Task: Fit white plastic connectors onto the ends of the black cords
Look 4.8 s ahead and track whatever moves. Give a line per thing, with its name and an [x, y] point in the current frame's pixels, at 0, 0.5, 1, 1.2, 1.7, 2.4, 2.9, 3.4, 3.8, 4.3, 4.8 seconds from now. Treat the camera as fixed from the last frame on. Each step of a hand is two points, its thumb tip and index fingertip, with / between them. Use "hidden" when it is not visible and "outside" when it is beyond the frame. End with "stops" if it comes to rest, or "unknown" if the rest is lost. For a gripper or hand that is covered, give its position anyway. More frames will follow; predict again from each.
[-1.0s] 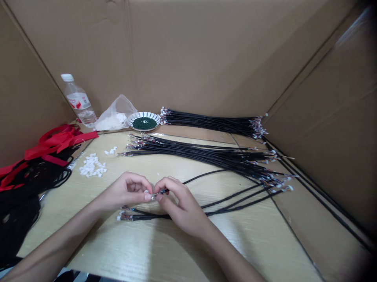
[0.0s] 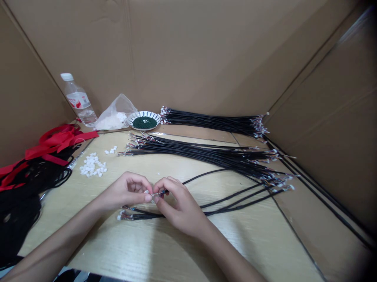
small white plastic connector: [146, 192] [147, 191] [148, 191] [148, 191] hidden hidden [151, 188] [150, 185] [152, 187] [151, 187] [152, 190]
left hand: [154, 198]/[152, 196] [154, 198]/[152, 196] [155, 199]/[153, 197] [155, 197]/[153, 195] [155, 191]/[154, 196] [155, 189]/[154, 194] [153, 187]/[152, 191] [151, 184]/[158, 184] [152, 188]/[159, 185] [153, 183]/[151, 199] [155, 186]/[147, 201]
right hand: [157, 198]/[154, 197] [157, 193]/[155, 197] [157, 197]/[155, 198] [157, 196]/[154, 198] [159, 201]/[154, 198] [160, 201]/[155, 201] [156, 191]/[155, 198] [157, 191]/[157, 200] [157, 191]/[157, 200] [156, 192]/[156, 201] [156, 195]/[155, 203]

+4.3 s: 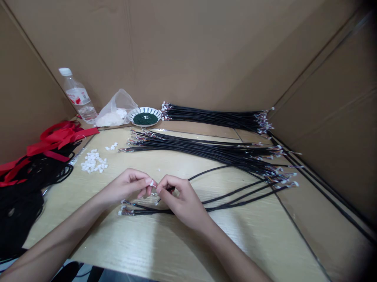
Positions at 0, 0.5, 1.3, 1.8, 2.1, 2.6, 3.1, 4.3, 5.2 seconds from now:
left hand: [154, 179]/[152, 195] [155, 182]/[148, 197] [156, 185]/[149, 196] [156, 187]/[150, 196] [155, 187]/[152, 194] [154, 192]/[151, 197] [155, 192]/[151, 197] [153, 181]/[149, 190] [153, 181]/[148, 189]
right hand: [157, 188]/[157, 197] [157, 191]/[156, 199] [157, 191]/[155, 199] [156, 191]/[155, 199] [156, 190]/[156, 199] [156, 192]/[156, 200] [156, 192]/[156, 201] [166, 193]/[161, 192] [162, 194]/[161, 197]

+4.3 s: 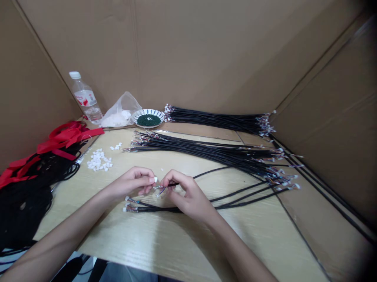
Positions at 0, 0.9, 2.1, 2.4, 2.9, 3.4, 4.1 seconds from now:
small white plastic connector: [156, 179] [156, 179] [157, 183] [158, 184] [158, 187] stops
left hand: [157, 180]/[153, 188] [157, 179]/[152, 188] [158, 184]/[154, 192] [158, 185]/[154, 193] [159, 188]/[153, 196] [160, 188]/[154, 195] [161, 191]/[155, 197]
right hand: [169, 191]/[165, 190] [165, 192]/[165, 194] [161, 191]/[164, 194] [162, 193]/[163, 194] [162, 194]/[161, 195] [160, 194]/[160, 197] [158, 196]/[159, 200]

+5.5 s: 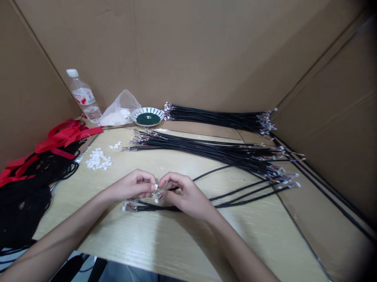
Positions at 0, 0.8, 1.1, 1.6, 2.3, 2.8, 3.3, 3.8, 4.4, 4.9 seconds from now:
right hand: [165, 194]/[159, 190] [164, 195]/[160, 198] [163, 195]/[161, 198] [160, 195]/[161, 197] [158, 196]/[160, 199] [160, 192]/[163, 196] [161, 195]/[163, 200] [160, 197]/[162, 200] stops

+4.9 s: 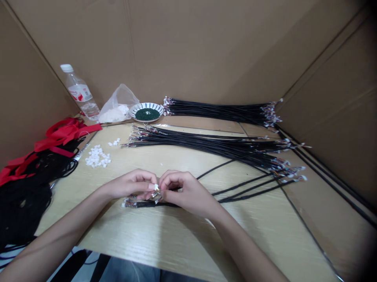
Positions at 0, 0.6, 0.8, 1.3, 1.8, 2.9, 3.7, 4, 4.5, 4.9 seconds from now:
left hand: [158, 187]/[152, 194] [158, 189]/[153, 196] [158, 189]/[153, 195] [158, 190]/[152, 195] [158, 193]/[151, 196] [158, 185]/[153, 186] [156, 177]/[152, 184] [157, 178]/[153, 184] [158, 183]/[153, 186] [160, 182]/[157, 191]
right hand: [157, 194]/[162, 197] [157, 194]/[160, 198] [157, 193]/[159, 196] [159, 191]/[159, 196] [160, 190]/[160, 200] [161, 181]/[160, 189] [157, 184]/[155, 186] [156, 184]/[155, 190] [161, 177]/[160, 186] [161, 176]/[161, 184]

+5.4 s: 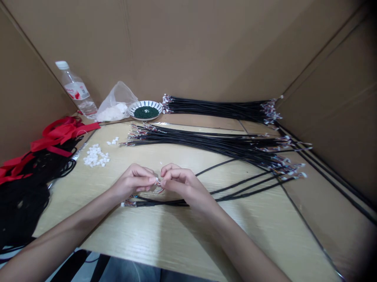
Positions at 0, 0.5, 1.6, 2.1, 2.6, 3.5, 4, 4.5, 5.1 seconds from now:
small white plastic connector: [157, 180] [157, 182] [157, 185] [156, 181] [155, 179] [154, 180] [153, 187] [152, 189] [154, 185]
left hand: [159, 179]/[148, 193] [158, 182]/[148, 195] [158, 185]/[147, 199] [155, 181]/[153, 191] [155, 179]/[147, 191] [158, 185]/[156, 182] [155, 190]/[153, 190] [156, 189]/[153, 192] [156, 183]/[154, 187]
right hand: [161, 183]/[163, 190] [161, 184]/[164, 193] [156, 183]/[164, 196] [151, 190]/[158, 192] [157, 183]/[157, 185] [159, 180]/[158, 187] [158, 181]/[157, 189] [158, 184]/[157, 191] [160, 176]/[157, 182]

